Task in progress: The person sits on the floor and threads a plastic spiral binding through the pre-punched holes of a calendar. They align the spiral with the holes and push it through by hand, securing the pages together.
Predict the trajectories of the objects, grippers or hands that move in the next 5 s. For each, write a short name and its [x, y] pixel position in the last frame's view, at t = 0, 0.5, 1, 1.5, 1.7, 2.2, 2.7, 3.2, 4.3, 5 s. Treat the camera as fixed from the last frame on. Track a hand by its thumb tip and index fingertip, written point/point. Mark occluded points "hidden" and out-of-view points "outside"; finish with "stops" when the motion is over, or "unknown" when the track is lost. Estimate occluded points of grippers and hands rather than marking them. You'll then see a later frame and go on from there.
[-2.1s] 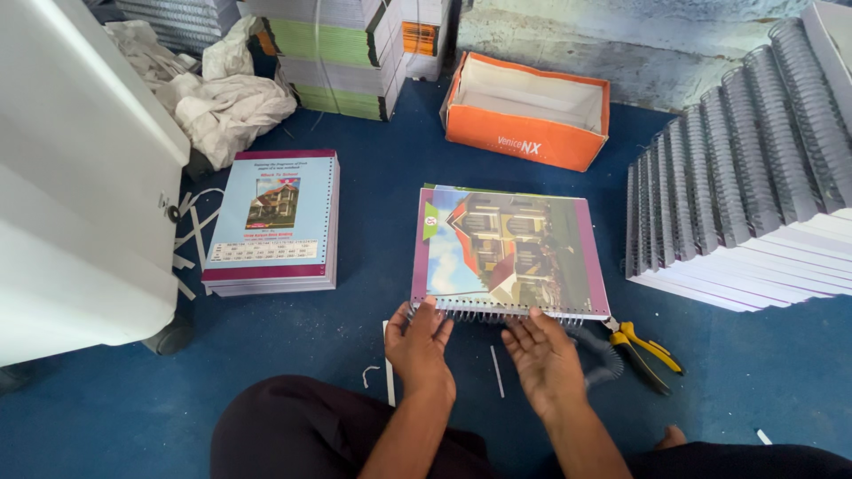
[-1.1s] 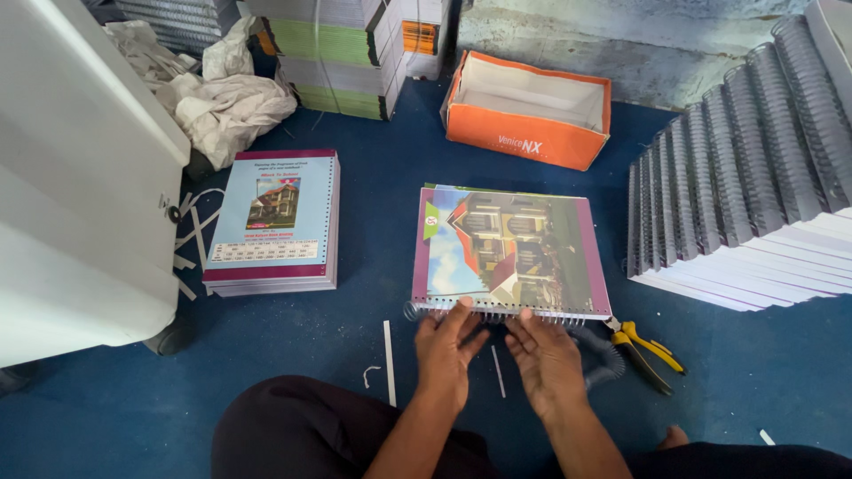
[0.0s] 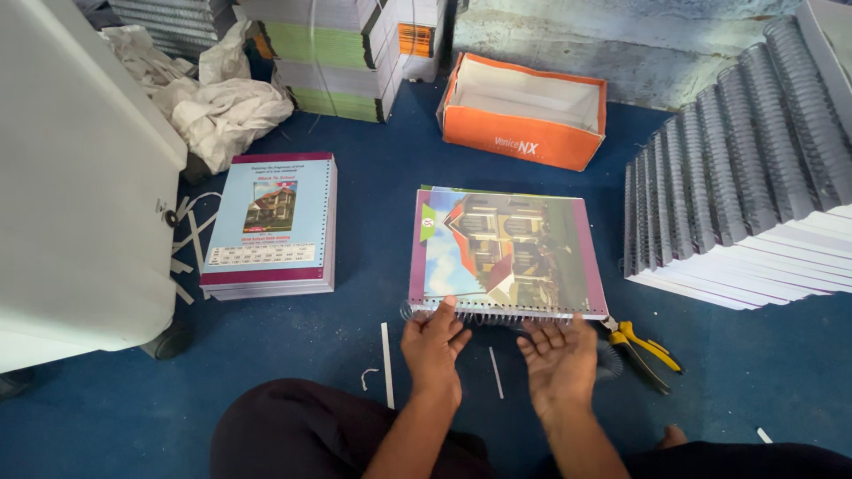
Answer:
left hand: [450, 299]/[438, 308] [450, 307]/[438, 299] [438, 303]/[433, 300] [439, 299]/[431, 304] [428, 310]/[408, 297] [417, 303]/[398, 308] [402, 295]/[407, 308] [448, 299]/[435, 308] [471, 306]/[467, 308] [444, 308]/[445, 302]
right hand: [580, 315]/[552, 311] [589, 305]/[561, 322] [549, 305]/[551, 312] [544, 313]/[554, 314] [548, 303]/[546, 311] [541, 313]/[550, 315] [546, 315]/[555, 313] [557, 311]/[548, 313] [587, 321]/[585, 314] [586, 305]/[571, 328]

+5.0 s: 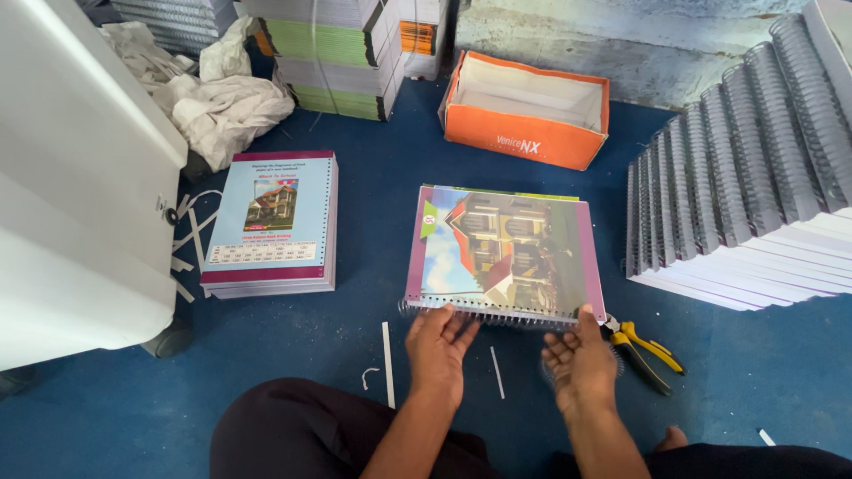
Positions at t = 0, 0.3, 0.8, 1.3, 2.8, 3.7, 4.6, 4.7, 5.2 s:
left hand: [446, 308]/[447, 302] [449, 297]/[442, 310] [433, 309]/[429, 308] [438, 296]/[432, 311] [455, 297]/[453, 308] [444, 299]/[444, 307] [468, 302]/[465, 312] stops
right hand: [588, 306]/[574, 329] [592, 308]/[567, 313] [586, 310]/[565, 318] [565, 311]/[551, 307] [532, 318]/[536, 312] [542, 306]/[535, 321] [584, 331]/[584, 327] [585, 330]/[589, 326] [598, 316]/[587, 319]

